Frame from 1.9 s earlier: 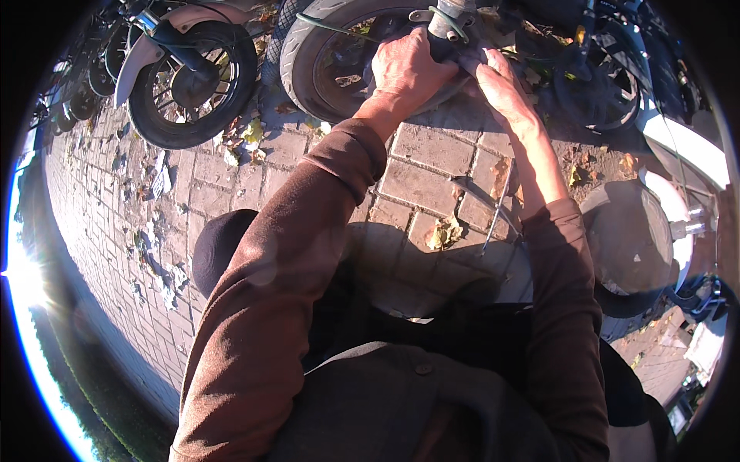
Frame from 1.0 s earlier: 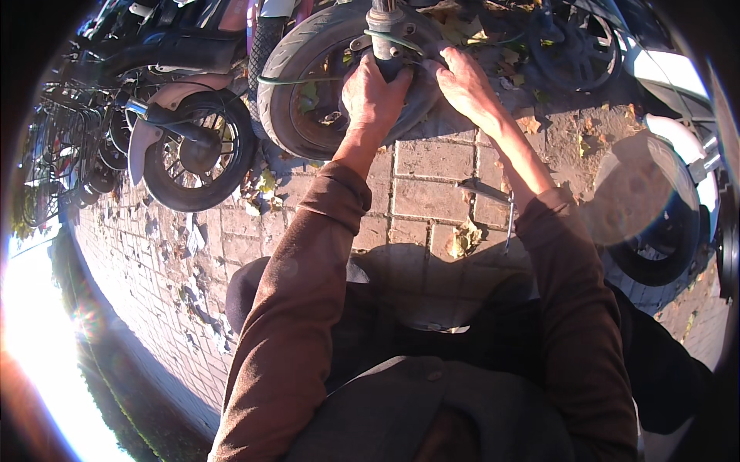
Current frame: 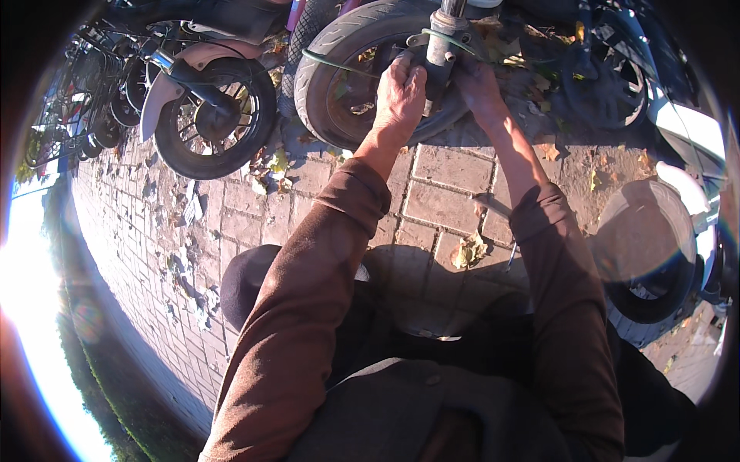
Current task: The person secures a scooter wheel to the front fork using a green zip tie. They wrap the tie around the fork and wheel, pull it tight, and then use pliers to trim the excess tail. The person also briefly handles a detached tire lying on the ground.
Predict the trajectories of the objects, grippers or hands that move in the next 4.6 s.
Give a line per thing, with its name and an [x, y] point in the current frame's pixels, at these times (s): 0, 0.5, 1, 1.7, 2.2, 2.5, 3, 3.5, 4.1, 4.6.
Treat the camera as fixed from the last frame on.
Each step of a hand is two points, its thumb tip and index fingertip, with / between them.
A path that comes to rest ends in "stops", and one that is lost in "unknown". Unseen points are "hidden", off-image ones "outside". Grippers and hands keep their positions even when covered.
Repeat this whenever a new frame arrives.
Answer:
left hand: [423, 70]/[423, 58] [437, 82]/[421, 62] [450, 95]/[422, 61] [463, 69]/[455, 67] [455, 43]/[457, 55] [459, 43]/[457, 52] [461, 42]/[460, 50] [457, 37]/[466, 47] [467, 56]/[461, 52] [465, 49]/[456, 52]
right hand: [448, 68]/[439, 59] [463, 73]/[463, 79] [419, 71]/[449, 78] [440, 80]/[454, 82] [455, 81]/[461, 92] [461, 78]/[462, 90] [448, 84]/[468, 92] [436, 79]/[433, 89] [460, 76]/[454, 91] [464, 91]/[472, 79]

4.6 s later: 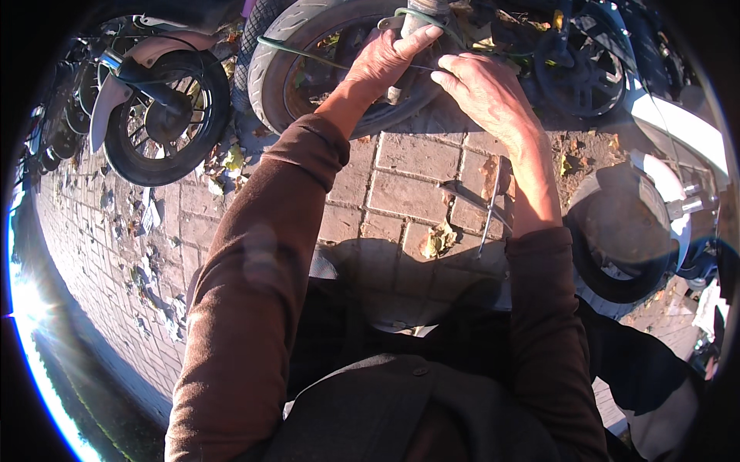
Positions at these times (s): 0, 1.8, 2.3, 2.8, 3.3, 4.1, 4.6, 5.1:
green wire tie: [421, 16] [425, 22] [429, 20] [428, 17] [427, 16] [337, 62] stops
pliers with black and grey handles: hidden hidden [499, 147] [459, 144] [451, 122] [458, 124] [457, 124] [459, 118]

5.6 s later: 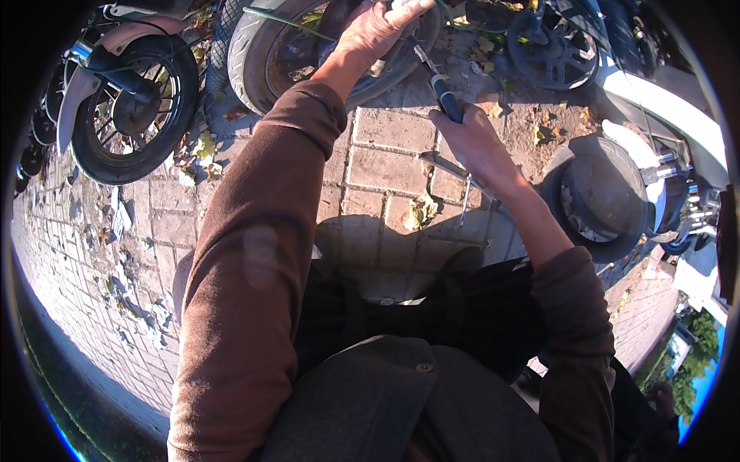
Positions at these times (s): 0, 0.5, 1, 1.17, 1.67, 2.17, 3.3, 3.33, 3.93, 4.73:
green wire tie: [319, 33] outside stops
pliers with black and grey handles: [442, 90] [437, 89] [444, 96] [451, 100] [439, 108] [435, 105] [425, 112] [426, 111] [427, 103] [436, 100]
left hand: [425, 4]/[402, 6] [417, 27]/[374, 17] [456, 76]/[460, 92] [459, 76]/[462, 94] [444, 82]/[453, 98] [442, 74]/[449, 93] [439, 90]/[443, 104] [439, 91]/[442, 104] [442, 78]/[439, 101] [452, 94]/[445, 106]
right hand: [438, 116]/[451, 123] [444, 111]/[465, 104] [455, 131]/[457, 125] [484, 106]/[458, 126] [444, 133]/[435, 141] [439, 124]/[427, 140] [445, 115]/[420, 131] [446, 114]/[422, 130] [433, 116]/[414, 130] [442, 139]/[456, 122]

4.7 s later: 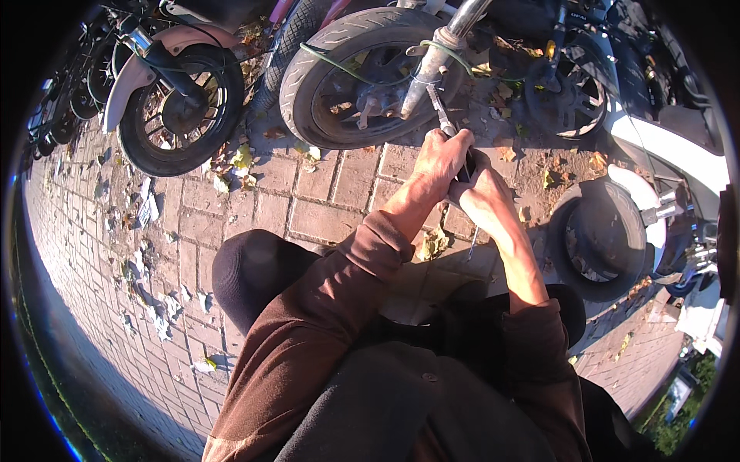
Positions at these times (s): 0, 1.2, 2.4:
pliers with black and grey handles: [454, 144] [441, 151] [442, 151]
left hand: [468, 140]/[461, 150] [449, 135]/[457, 149] [453, 131]/[457, 149]
right hand: [456, 179]/[470, 165] [445, 169]/[429, 176] [470, 171]/[431, 172]

